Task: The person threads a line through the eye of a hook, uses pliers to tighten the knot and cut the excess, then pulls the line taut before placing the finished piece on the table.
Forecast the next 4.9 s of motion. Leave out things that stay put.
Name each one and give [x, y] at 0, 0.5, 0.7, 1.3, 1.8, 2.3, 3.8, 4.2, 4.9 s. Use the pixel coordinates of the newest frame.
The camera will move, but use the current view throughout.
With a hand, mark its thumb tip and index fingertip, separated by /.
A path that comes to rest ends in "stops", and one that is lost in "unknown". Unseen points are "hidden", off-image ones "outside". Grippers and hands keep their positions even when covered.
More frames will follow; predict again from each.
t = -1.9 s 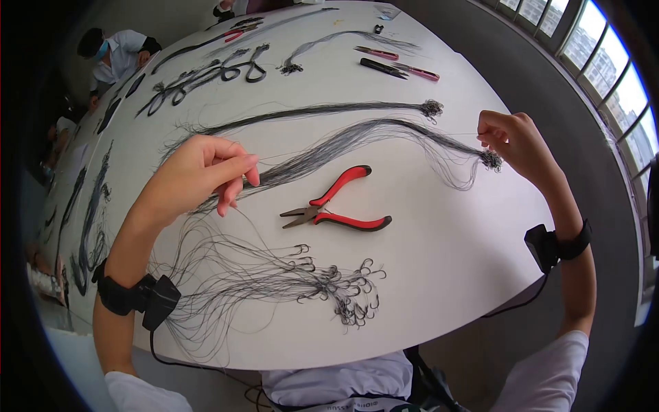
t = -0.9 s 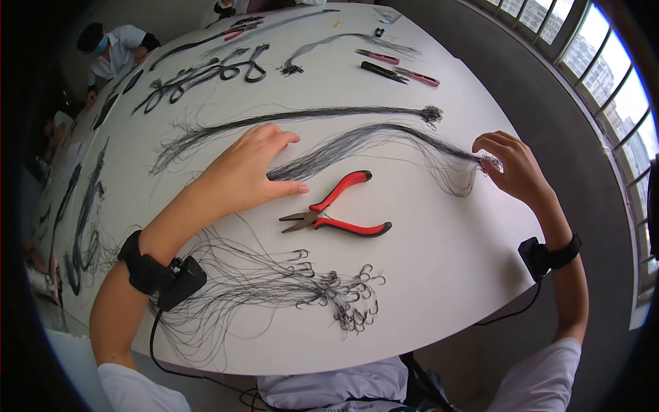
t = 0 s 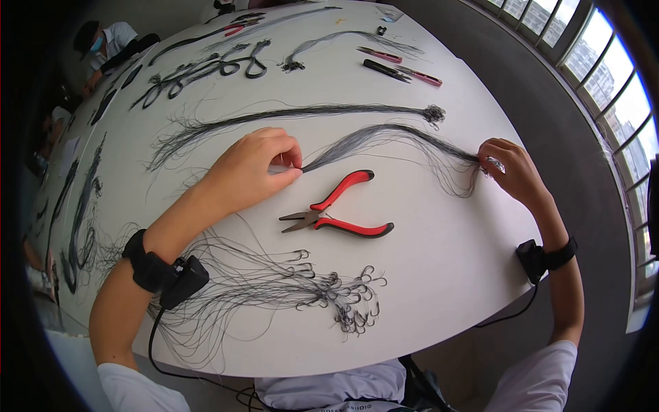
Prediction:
bundle of gray lines with hooks: [338, 149] [339, 150] [337, 161] [329, 165] [327, 165] [331, 166] [394, 162] [328, 167] [347, 146]
left hand: [292, 176]/[290, 165] [295, 173]/[291, 165] [278, 171]/[274, 168] [239, 176]/[237, 171] [246, 182]/[253, 158] [248, 173]/[246, 165] [378, 157]/[378, 138] [468, 178]/[459, 160] [318, 150]/[320, 141]
right hand: [483, 162]/[485, 160] [484, 164]/[485, 162] [487, 164]/[489, 162] [489, 164]/[491, 162] [492, 168]/[489, 159] [489, 165]/[491, 164] [492, 168]/[491, 165] stops

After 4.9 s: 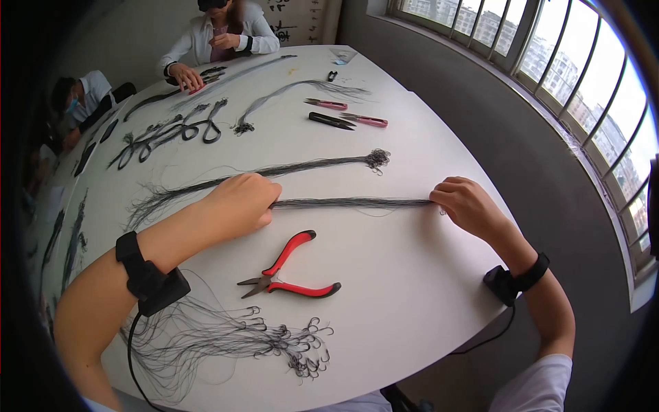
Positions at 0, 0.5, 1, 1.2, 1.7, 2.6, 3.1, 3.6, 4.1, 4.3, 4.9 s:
bundle of gray lines with hooks: [293, 204] [279, 213] [264, 219] [275, 215] [268, 217] [255, 228] stops
single thin line with hook: hidden hidden hidden hidden hidden hidden hidden [239, 307] [243, 303] [242, 304] [251, 265]
left hand: [263, 213]/[264, 204] [175, 234]/[178, 226] [136, 249]/[138, 243] [128, 249]/[133, 241] [175, 230]/[182, 218] [161, 239]/[163, 227] [218, 318]/[214, 301] [237, 319]/[231, 313] [238, 311]/[233, 306] [237, 308]/[233, 304] [247, 277]/[241, 262]
right hand: [442, 204]/[437, 202] [440, 203]/[438, 201] [436, 201]/[439, 201] [435, 201]/[437, 200] [448, 199]/[442, 198] [401, 189]/[401, 189] [299, 285]/[306, 274] [299, 289]/[304, 285] [297, 290]/[300, 282] [293, 290]/[297, 281] [265, 279]/[258, 272]

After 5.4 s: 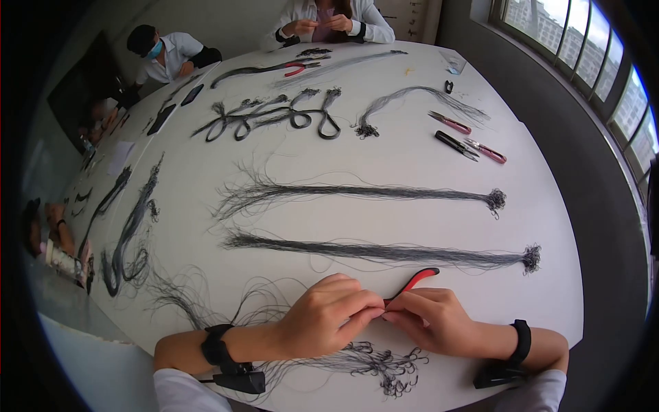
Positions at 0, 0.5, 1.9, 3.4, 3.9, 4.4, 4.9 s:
single thin line with hook: [384, 308] [380, 287] [356, 273] [425, 289] [385, 295] [379, 305] [351, 324]
left hand: [377, 313]/[377, 307] [367, 292]/[372, 287] [348, 199]/[388, 225] [411, 303]/[396, 398] [297, 188]/[367, 334] [332, 191]/[422, 295] [313, 161]/[366, 277]
right hand: [392, 318]/[395, 312] [393, 290]/[390, 285] [361, 404]/[359, 400] [452, 238]/[442, 265] [386, 286]/[382, 295] [377, 312]/[367, 307] [370, 338]/[365, 335]

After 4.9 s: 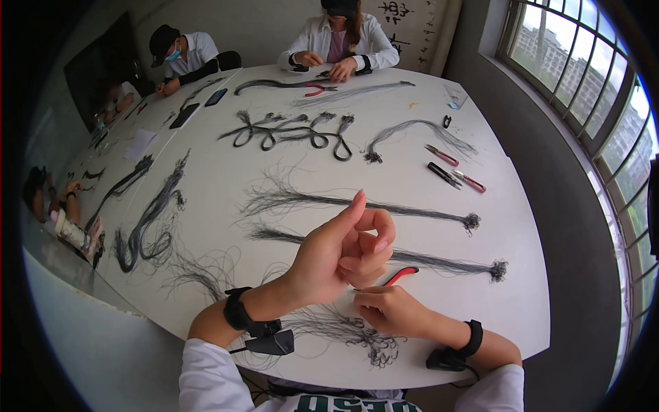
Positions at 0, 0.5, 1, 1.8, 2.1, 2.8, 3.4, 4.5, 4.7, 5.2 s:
red-handled pliers: [391, 285] [391, 285] [391, 285] hidden hidden [378, 260] [361, 234] stops
single thin line with hook: [357, 286] [372, 289] [368, 293] [368, 289] [368, 289] [347, 257] [347, 258] [348, 254] [348, 258] [349, 261]
left hand: [356, 188]/[375, 243] [379, 252]/[370, 284] [362, 292]/[361, 306] [361, 292]/[368, 302] [360, 286]/[365, 291] [341, 259]/[345, 261] [344, 260]/[346, 261] [342, 257]/[345, 260] [343, 260]/[345, 262] [346, 261]/[347, 263]
right hand: [364, 310]/[361, 308] [383, 304]/[380, 299] [388, 302]/[377, 296] [391, 293]/[378, 286] [385, 292]/[376, 283] [390, 294]/[394, 279] [374, 279]/[383, 266] [374, 278]/[380, 257] [368, 281]/[376, 258] [369, 279]/[376, 264]

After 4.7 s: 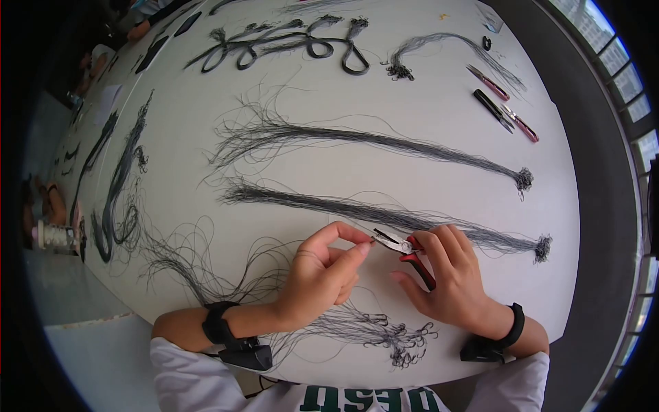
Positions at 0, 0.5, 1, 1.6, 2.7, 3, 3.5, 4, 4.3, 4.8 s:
red-handled pliers: [413, 250] [411, 257] [415, 255] [419, 255] [420, 263] [420, 258] [420, 267] [418, 268] [420, 267] [424, 265]
single thin line with hook: [372, 242] [373, 243] [377, 241] [379, 241] [379, 250] [379, 245] [379, 257] [377, 254] stops
left hand: [364, 246]/[367, 247] [369, 249]/[370, 248] [371, 248]/[369, 247] [367, 245]/[371, 253] [372, 251]/[374, 293] [366, 245]/[363, 286] [375, 261]/[374, 275] [363, 249]/[365, 276] [362, 248]/[364, 271] [358, 252]/[351, 265]
right hand: [399, 272]/[415, 240] [400, 267]/[414, 249] [404, 266]/[417, 251] [406, 266]/[416, 248] [404, 276]/[415, 256] [406, 273]/[416, 253] [404, 281]/[415, 261] [402, 282]/[412, 262] unknown

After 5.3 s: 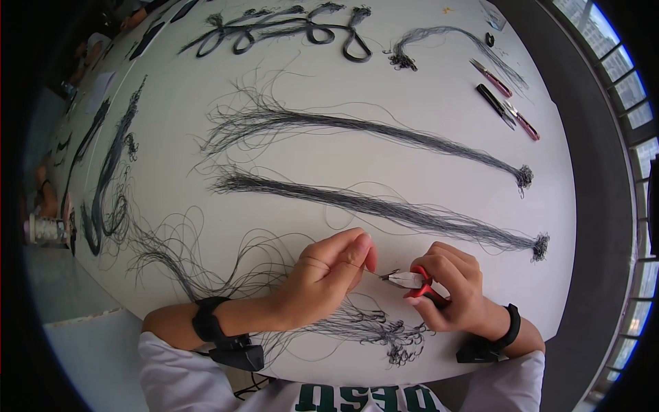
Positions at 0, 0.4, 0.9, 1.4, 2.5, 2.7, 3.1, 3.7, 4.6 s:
red-handled pliers: [426, 284] [422, 274] [416, 272] [418, 269] [423, 263] [428, 262] [426, 266] [421, 270] [411, 266]
single thin line with hook: [381, 275] [381, 264] [376, 266] [377, 265] [383, 257] [388, 252] [386, 256] [378, 256] [391, 282]
left hand: [371, 240]/[366, 271] [377, 274]/[349, 310] [384, 284]/[347, 310] [381, 289]/[341, 308] [374, 273]/[351, 303] [372, 262]/[356, 296] [370, 254]/[379, 258] [372, 261]/[376, 257] [375, 290]/[378, 287]
right hand: [403, 295]/[415, 272] [401, 290]/[413, 267] [400, 288]/[411, 265] [405, 285]/[413, 263] [408, 282]/[413, 262] [410, 281]/[416, 262] [408, 283]/[415, 264] stops

